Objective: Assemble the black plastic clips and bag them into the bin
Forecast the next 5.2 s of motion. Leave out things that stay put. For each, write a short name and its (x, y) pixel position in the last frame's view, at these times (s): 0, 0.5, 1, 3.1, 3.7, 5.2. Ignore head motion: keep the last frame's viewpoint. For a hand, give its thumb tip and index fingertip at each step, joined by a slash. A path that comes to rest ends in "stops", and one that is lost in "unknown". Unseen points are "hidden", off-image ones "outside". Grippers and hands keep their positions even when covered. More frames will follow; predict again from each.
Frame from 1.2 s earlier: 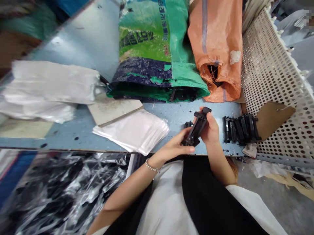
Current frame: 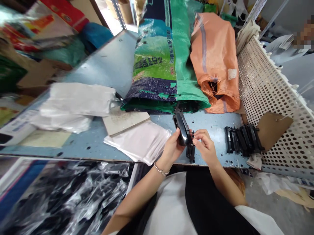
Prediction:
black plastic clip: (182, 127) (178, 128) (176, 130) (178, 139) (180, 137) (187, 145)
small black plastic piece: (193, 134) (205, 137) (208, 136) hidden hidden hidden
left hand: (180, 126)/(186, 128) (175, 127)/(184, 127) (172, 130)/(182, 129) (178, 144)/(178, 132) (184, 144)/(178, 126) (183, 135)/(184, 129)
right hand: (195, 139)/(195, 141) (206, 136)/(208, 135) (204, 139)/(207, 132) (183, 136)/(183, 126) (187, 129)/(187, 136) (202, 107)/(204, 111)

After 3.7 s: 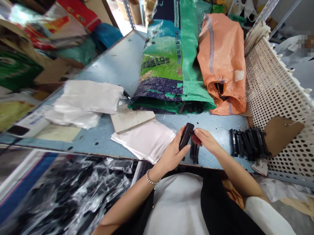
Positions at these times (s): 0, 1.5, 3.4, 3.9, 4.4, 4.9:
black plastic clip: (185, 138) (191, 146) (191, 145) hidden hidden hidden
black plastic clip: (195, 150) (195, 150) (201, 142) hidden hidden hidden
black plastic clip: hidden (205, 111) (180, 138) (185, 148) hidden hidden
black plastic clip: hidden hidden (183, 110) (186, 115) (185, 131) (184, 136)
left hand: (190, 146)/(183, 127) (188, 136)/(188, 130) (181, 133)/(182, 134) (186, 139)/(185, 133) (191, 134)/(183, 121) (189, 141)/(182, 123)
right hand: (193, 130)/(192, 137) (207, 109)/(209, 113) (196, 143)/(198, 144) (184, 111)/(186, 113) (195, 124)/(196, 125) (191, 126)/(193, 135)

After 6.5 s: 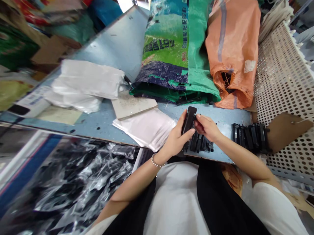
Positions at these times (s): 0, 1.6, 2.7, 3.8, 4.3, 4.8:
black plastic clip: hidden (178, 119) (181, 133) hidden hidden hidden
black plastic clip: hidden hidden hidden hidden (219, 133) (216, 125)
left hand: (193, 129)/(186, 110) (181, 115)/(182, 114) (182, 128)/(182, 122) (191, 123)/(193, 122) (182, 120)/(185, 120) unknown
right hand: (199, 112)/(196, 124) (184, 125)/(185, 124) (204, 115)/(203, 114) (201, 123)/(199, 118) (181, 145)/(184, 145) (214, 132)/(217, 125)

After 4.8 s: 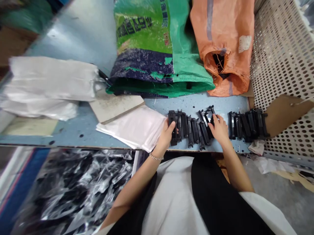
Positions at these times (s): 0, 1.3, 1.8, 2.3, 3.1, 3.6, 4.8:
black plastic clip: hidden (168, 128) (166, 90) stops
pair of black plastic clips: (184, 125) (184, 125) (176, 120) (167, 121) (134, 139) (124, 140) hidden
pair of black plastic clips: (197, 131) (196, 123) stops
clear plastic bag: hidden hidden hidden (143, 132) (139, 131) (137, 132) outside
right hand: (210, 124)/(213, 116) (197, 132)/(200, 121) (179, 131)/(180, 119) (180, 129)/(181, 119) (164, 134)/(155, 140) (159, 133)/(146, 140) (173, 140)/(172, 136)

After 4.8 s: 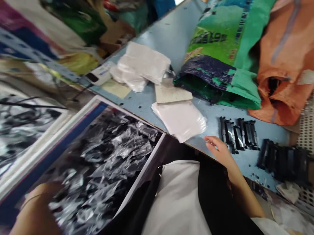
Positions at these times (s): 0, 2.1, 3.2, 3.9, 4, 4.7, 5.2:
pair of black plastic clips: (228, 134) (238, 134) (192, 133) (177, 128) (177, 127) hidden hidden
clear plastic bag: (61, 196) (76, 178) hidden hidden hidden hidden hidden
clear plastic bag: hidden hidden (181, 121) (179, 128) (179, 127) hidden hidden
clear plastic bag: hidden hidden hidden hidden hidden (190, 125) (205, 141)
left hand: (88, 163)/(88, 161) (95, 167)/(84, 169) (177, 119)/(184, 115) (191, 140)/(195, 136) (189, 139)/(193, 136) unknown
right hand: (209, 142)/(206, 138) (236, 144)/(245, 138) (198, 136)/(191, 139) (198, 136)/(197, 130) (198, 136)/(198, 128) (197, 134)/(197, 129) (208, 137)/(198, 130)

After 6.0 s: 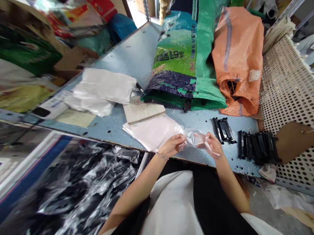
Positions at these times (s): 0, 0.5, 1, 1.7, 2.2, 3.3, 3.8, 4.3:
pair of black plastic clips: (220, 131) (220, 131) (220, 129) (218, 159) (212, 158) (209, 138) (102, 178) hidden
black plastic clip: (228, 131) (228, 131) (228, 131) (228, 131) (228, 131) (228, 131) (228, 131) (216, 129)
clear plastic bag: (197, 140) (195, 140) (203, 141) (218, 139) (212, 140) (209, 137) (118, 174) (23, 215)
left hand: (186, 138)/(183, 140) (189, 138)/(184, 137) (187, 139)/(189, 137) (203, 138)/(207, 132) (200, 131)/(199, 134) (203, 155)/(212, 141) (107, 171)/(113, 160) (55, 204)/(45, 214)
right hand: (205, 138)/(207, 139) (201, 135)/(201, 139) (219, 139)/(225, 133) (229, 166)/(216, 167) (219, 162)/(209, 166) (210, 149)/(210, 140) (221, 155)/(210, 155) (220, 132)/(213, 124)

